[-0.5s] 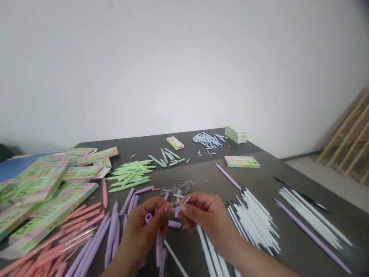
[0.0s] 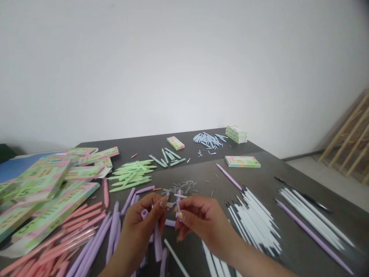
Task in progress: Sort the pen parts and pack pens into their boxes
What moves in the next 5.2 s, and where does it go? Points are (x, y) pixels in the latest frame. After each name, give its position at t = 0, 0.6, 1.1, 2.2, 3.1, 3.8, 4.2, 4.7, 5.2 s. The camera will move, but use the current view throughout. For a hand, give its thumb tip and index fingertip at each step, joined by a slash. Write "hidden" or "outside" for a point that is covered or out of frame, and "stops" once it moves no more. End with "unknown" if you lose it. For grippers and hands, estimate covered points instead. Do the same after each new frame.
small purple pen plunger: (178, 206) (179, 208) (179, 211) (179, 214) (178, 215) (178, 211) (178, 213) (179, 213) (175, 221)
left hand: (164, 200)/(162, 220) (167, 202)/(163, 223) (170, 205)/(166, 229) (171, 208)/(169, 230) (171, 210)/(170, 226) (172, 208)/(171, 223) (172, 208)/(169, 226) (172, 210)/(172, 221) (177, 212)/(175, 203)
right hand: (177, 212)/(175, 214) (179, 215)/(179, 212) (182, 216)/(178, 213) (180, 216)/(178, 221) (179, 217)/(180, 224) (178, 209)/(174, 225) (180, 205)/(179, 233) (182, 203)/(178, 236) (174, 218)/(170, 229)

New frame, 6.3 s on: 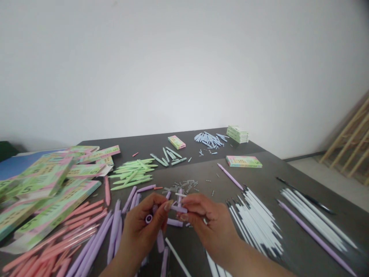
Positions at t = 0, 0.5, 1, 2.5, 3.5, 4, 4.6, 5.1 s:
purple pen barrel: (159, 233) (161, 235) (164, 241) (145, 229) (150, 241) (153, 243) (153, 231) (153, 233)
small purple pen plunger: (180, 209) (182, 207) (187, 208) (185, 216) (181, 212) (179, 209) (185, 214) (187, 218)
left hand: (170, 203)/(168, 216) (173, 206)/(170, 219) (180, 209)/(179, 219) (164, 192)/(161, 206) (174, 203)/(170, 219) (176, 205)/(173, 220) (173, 197)/(169, 210) (172, 198)/(169, 213)
right hand: (183, 214)/(178, 207) (185, 209)/(183, 216) (186, 212)/(181, 211) (196, 223)/(192, 226) (184, 213)/(183, 213) (185, 215)/(175, 206) (195, 229)/(191, 233) (195, 214)/(189, 216)

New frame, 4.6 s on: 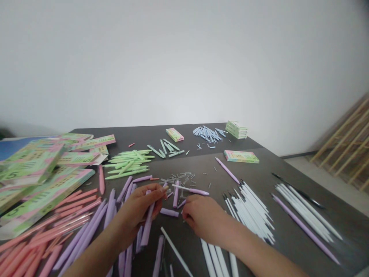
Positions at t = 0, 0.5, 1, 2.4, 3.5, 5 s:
purple pen barrel: (148, 221) (148, 222) (147, 226) (151, 237) (153, 233) (147, 222)
small purple pen plunger: (182, 205) (183, 209) (180, 198) (175, 199) (177, 199) (169, 187)
left hand: (169, 188)/(165, 200) (168, 189)/(165, 203) (169, 188)/(166, 206) (173, 191)/(169, 212) (175, 196)/(170, 214) (165, 185)/(165, 199)
right hand: (190, 220)/(186, 223) (191, 205)/(185, 207) (185, 201)/(182, 203) (183, 201)/(173, 200) (181, 202)/(175, 202) (200, 180)/(195, 178)

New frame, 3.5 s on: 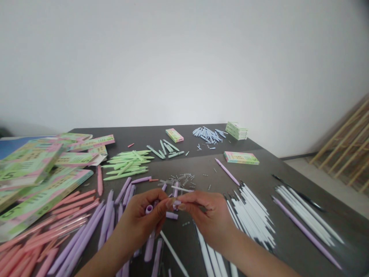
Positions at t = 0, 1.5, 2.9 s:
purple pen barrel: (152, 237) (145, 225) (135, 227)
small purple pen plunger: (176, 203) (168, 190) (156, 188)
left hand: (174, 199)/(169, 217) (165, 187)/(164, 201) (153, 184)/(154, 200)
right hand: (181, 205)/(174, 205) (200, 182)/(195, 180) (195, 188)/(190, 187)

